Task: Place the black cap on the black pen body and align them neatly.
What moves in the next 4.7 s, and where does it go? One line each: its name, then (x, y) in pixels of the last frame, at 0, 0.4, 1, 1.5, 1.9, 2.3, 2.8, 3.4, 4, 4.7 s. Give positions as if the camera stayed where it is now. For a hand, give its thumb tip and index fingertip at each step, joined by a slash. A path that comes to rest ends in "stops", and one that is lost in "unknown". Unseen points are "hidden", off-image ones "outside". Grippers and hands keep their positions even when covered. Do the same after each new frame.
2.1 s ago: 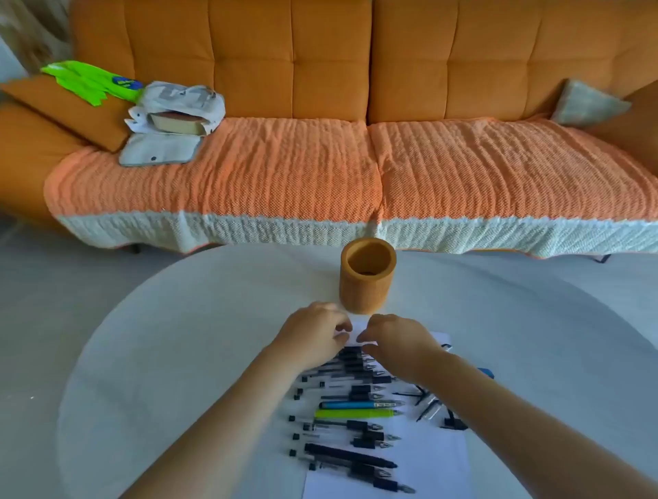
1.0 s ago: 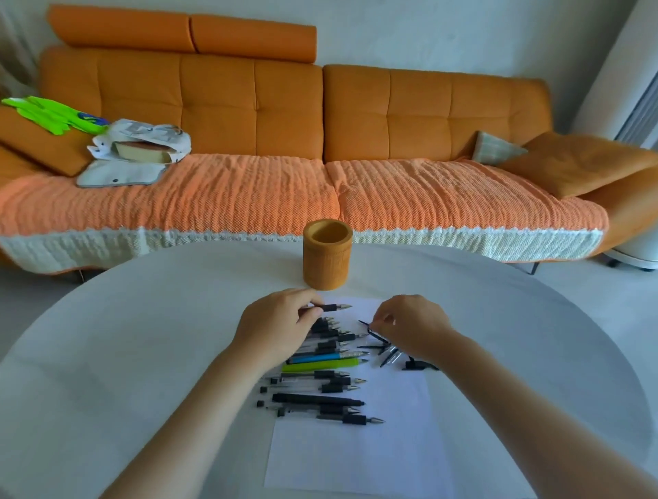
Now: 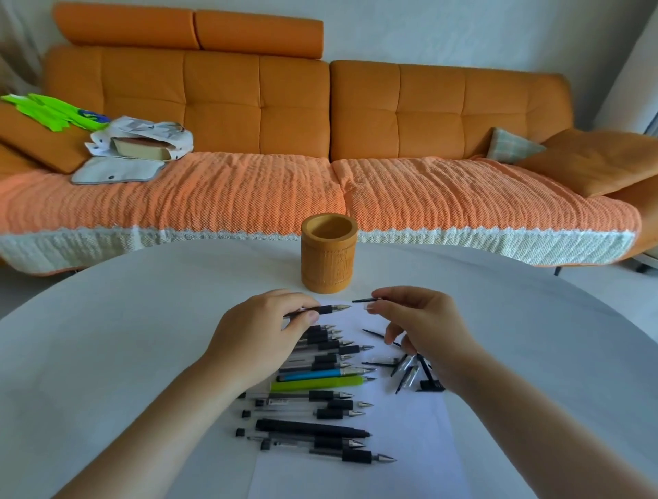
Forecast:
clear pen with black grip: (302, 313) (311, 320) (316, 318) (318, 301) (324, 307) stops
clear pen with black grip: (306, 328) (306, 328) (306, 328) (306, 328) (306, 328) (300, 329) (296, 307) (312, 314) (315, 320) (313, 311)
clear pen cap with black clip: (370, 301) (354, 314) (354, 317) (355, 305) (362, 307) stops
clear pen cap with black clip: (379, 335) (379, 335) (379, 335) (379, 335) (379, 335) (379, 335) (381, 332) (374, 304) (362, 317) (358, 310)
left hand: (313, 309)/(322, 304) (324, 316)/(332, 312) (329, 316)/(329, 319) (327, 308)/(335, 283) (313, 313)/(321, 306) (312, 317)/(319, 316) (308, 302)/(312, 302) (327, 314)/(319, 331) (327, 317)/(331, 325) (317, 308)/(328, 308)
right hand: (375, 306)/(373, 298) (359, 317)/(354, 311) (355, 312)/(346, 316) (354, 304)/(349, 310) (363, 305)/(365, 301) (366, 303)/(363, 296) (368, 321)/(367, 321) (366, 306)/(363, 301) (352, 323)/(345, 313) (350, 312)/(341, 303)

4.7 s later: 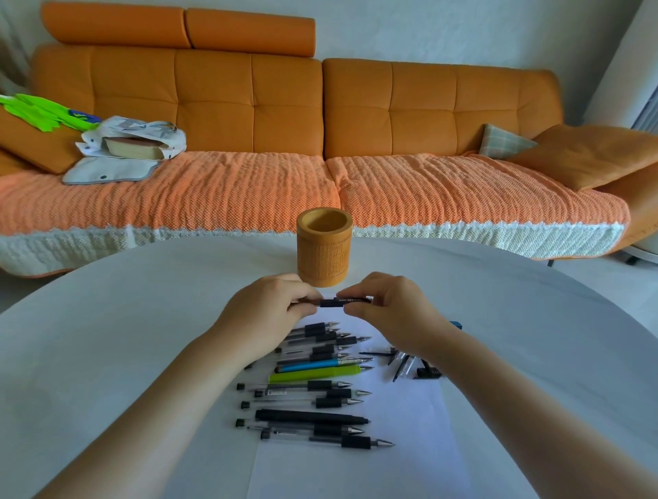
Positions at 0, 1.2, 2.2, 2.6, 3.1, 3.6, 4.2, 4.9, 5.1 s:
clear pen with black grip: (311, 302) (327, 304) stops
clear pen with black grip: (297, 330) (297, 325) (314, 305) (317, 311) (321, 314) (315, 306) (322, 309) stops
clear pen cap with black clip: (355, 300) (367, 306) stops
clear pen cap with black clip: hidden hidden (377, 303) (371, 306) (365, 313) (362, 308) (360, 307) (363, 315) (363, 315)
left hand: (315, 300)/(325, 299) (308, 321)/(312, 317) (326, 302)/(335, 299) (333, 307)/(343, 302) (329, 314)/(334, 325) (326, 306)/(342, 299) (312, 311)/(317, 298) (315, 325)/(317, 323) (319, 323)/(319, 318)
right hand: (347, 303)/(337, 295) (386, 295)/(381, 293) (379, 298)/(375, 299) (372, 310)/(365, 303) (360, 317)/(353, 309) (353, 308)/(347, 306) (351, 302)/(349, 303) (380, 297)/(374, 293) (413, 302)/(403, 305)

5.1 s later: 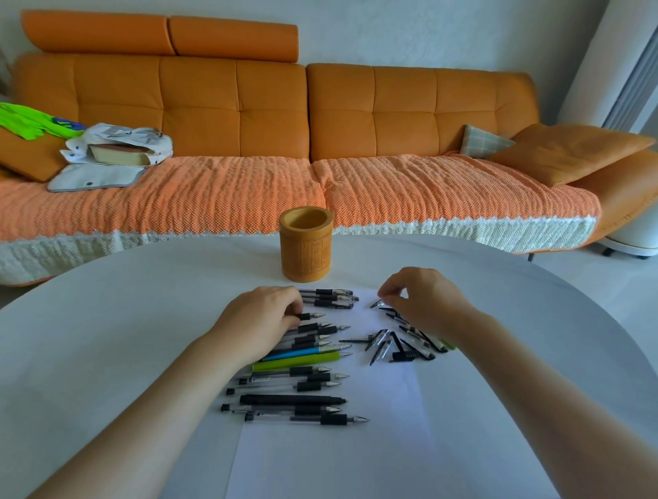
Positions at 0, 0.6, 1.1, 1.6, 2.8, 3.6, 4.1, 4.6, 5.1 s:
clear pen with black grip: (288, 318) (306, 318) (314, 307) (299, 302) (298, 312) (295, 309) (299, 310) hidden hidden
clear pen with black grip: (293, 329) (293, 329) (293, 329) (293, 329) (293, 329) (293, 329) (293, 329) (297, 320) (309, 313)
clear pen cap with black clip: (396, 342) (392, 338) (383, 312) (342, 302) (336, 306) (335, 305) (335, 310) stops
left hand: (300, 314)/(300, 309) (322, 317)/(329, 311) (338, 302)/(338, 294) (334, 301)/(337, 297) (314, 311)/(307, 333) (304, 313)/(314, 292) (298, 322)/(304, 311) (304, 313)/(312, 310) (312, 311)/(320, 307)
right hand: (388, 292)/(380, 295) (389, 338)/(394, 336) (383, 298)/(371, 298) (348, 298)/(335, 295) (337, 305)/(330, 303) (330, 300)/(326, 301) (332, 306)/(337, 301) (389, 282)/(379, 285) (392, 291)/(373, 291)

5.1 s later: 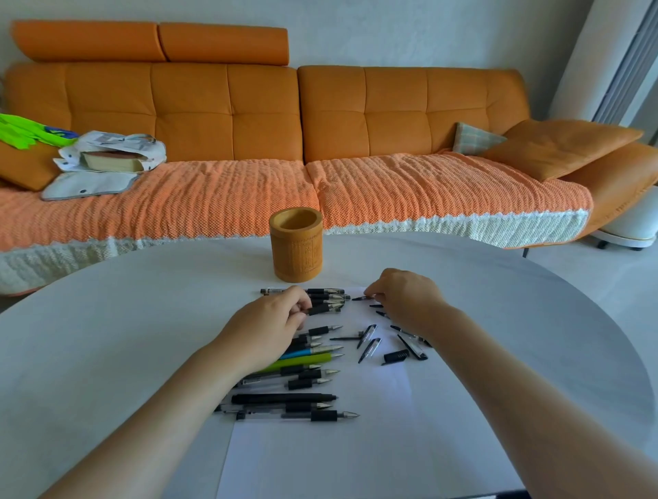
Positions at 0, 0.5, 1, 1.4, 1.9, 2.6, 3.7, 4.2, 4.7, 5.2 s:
clear pen with black grip: (298, 313) (291, 302) (288, 301) (289, 306) (292, 314) (290, 310) (291, 316) stops
clear pen with black grip: (298, 334) (298, 334) (298, 334) (298, 334) (298, 334) (298, 334) (279, 311) (289, 311) (296, 314) (290, 315)
clear pen cap with black clip: (365, 297) (350, 287) (336, 292) (331, 302) (333, 313) stops
clear pen cap with black clip: (347, 339) (347, 339) (347, 339) (347, 339) (347, 339) (347, 339) (346, 328) (351, 304) (339, 306) (330, 313)
left hand: (302, 311)/(309, 306) (298, 304)/(305, 299) (297, 303)/(303, 298) (299, 305)/(293, 322) (302, 318)/(309, 311) (288, 316)/(296, 295) (288, 309)/(293, 305) (296, 310)/(305, 307) (305, 311)/(307, 328) (298, 317)/(299, 333)
right hand: (383, 289)/(364, 289) (357, 287)/(353, 285) (338, 294)/(334, 288) (331, 302)/(325, 305) (327, 310)/(325, 323) (319, 309)/(322, 307) (350, 325)/(350, 320) (351, 301)/(343, 298) (330, 310)/(327, 306) (326, 312)/(319, 311)

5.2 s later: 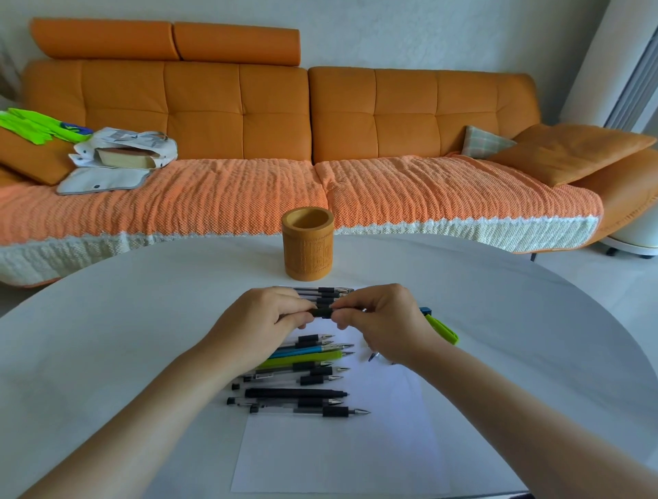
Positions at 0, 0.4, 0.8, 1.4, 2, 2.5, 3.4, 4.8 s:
clear pen with black grip: (289, 341) (289, 341) (289, 341) (289, 341) (294, 328) (299, 317) (295, 306) (293, 324)
clear pen cap with black clip: hidden hidden hidden hidden (375, 333) (361, 311) (347, 299) (332, 324)
left hand: (312, 314)/(313, 329) (309, 304)/(322, 301) (300, 313)/(309, 306) (307, 328)/(310, 324) (307, 321)/(310, 319) (312, 314)/(323, 304) (302, 306)/(309, 300) (293, 326)/(310, 312)
right hand: (339, 310)/(332, 309) (336, 303)/(333, 302) (331, 314)/(335, 310) (333, 309)/(331, 303) (381, 325)/(366, 321) (367, 306)/(354, 308) (356, 295)/(345, 296) (323, 321)/(328, 317)

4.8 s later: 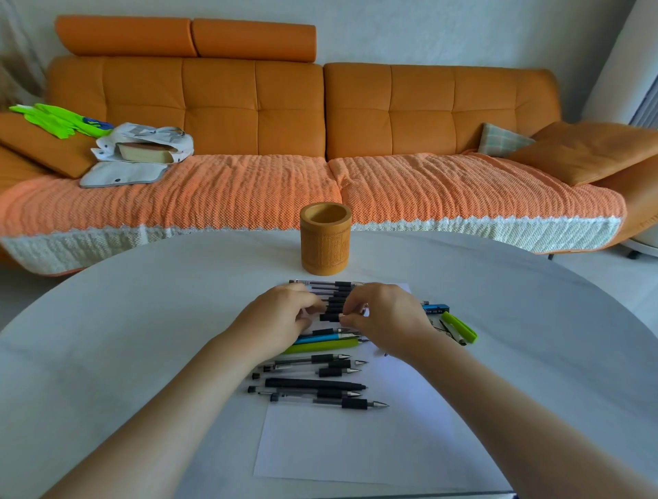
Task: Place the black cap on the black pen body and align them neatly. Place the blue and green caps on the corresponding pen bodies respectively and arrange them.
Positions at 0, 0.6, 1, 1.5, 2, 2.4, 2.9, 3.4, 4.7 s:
clear pen with black grip: (304, 334) (309, 335) (320, 310) (320, 308) (324, 309) (328, 312) (322, 314) (316, 323) (329, 322)
clear pen cap with black clip: (396, 346) (396, 346) (397, 345) (384, 300) (371, 308) (367, 310) (361, 316) (353, 324) (359, 326)
blue pen cap: (435, 308) (435, 308) (435, 308) (435, 308) (435, 308) (435, 308) (435, 308) (435, 308) (420, 305)
left hand: (312, 318)/(328, 306) (327, 330)/(331, 325) (331, 311)/(336, 308) (333, 307)/(340, 301) (338, 311)/(347, 302) (338, 311)/(341, 326) (334, 315)/(346, 306) (318, 323)/(330, 315) (344, 341)/(349, 327)
right hand: (341, 315)/(346, 311) (370, 309)/(363, 308) (393, 346)/(382, 340) (383, 299)/(377, 299) (368, 307)/(360, 302) (367, 310)/(362, 312) (357, 311)/(354, 327) (344, 322)/(348, 319) (422, 304)/(406, 296)

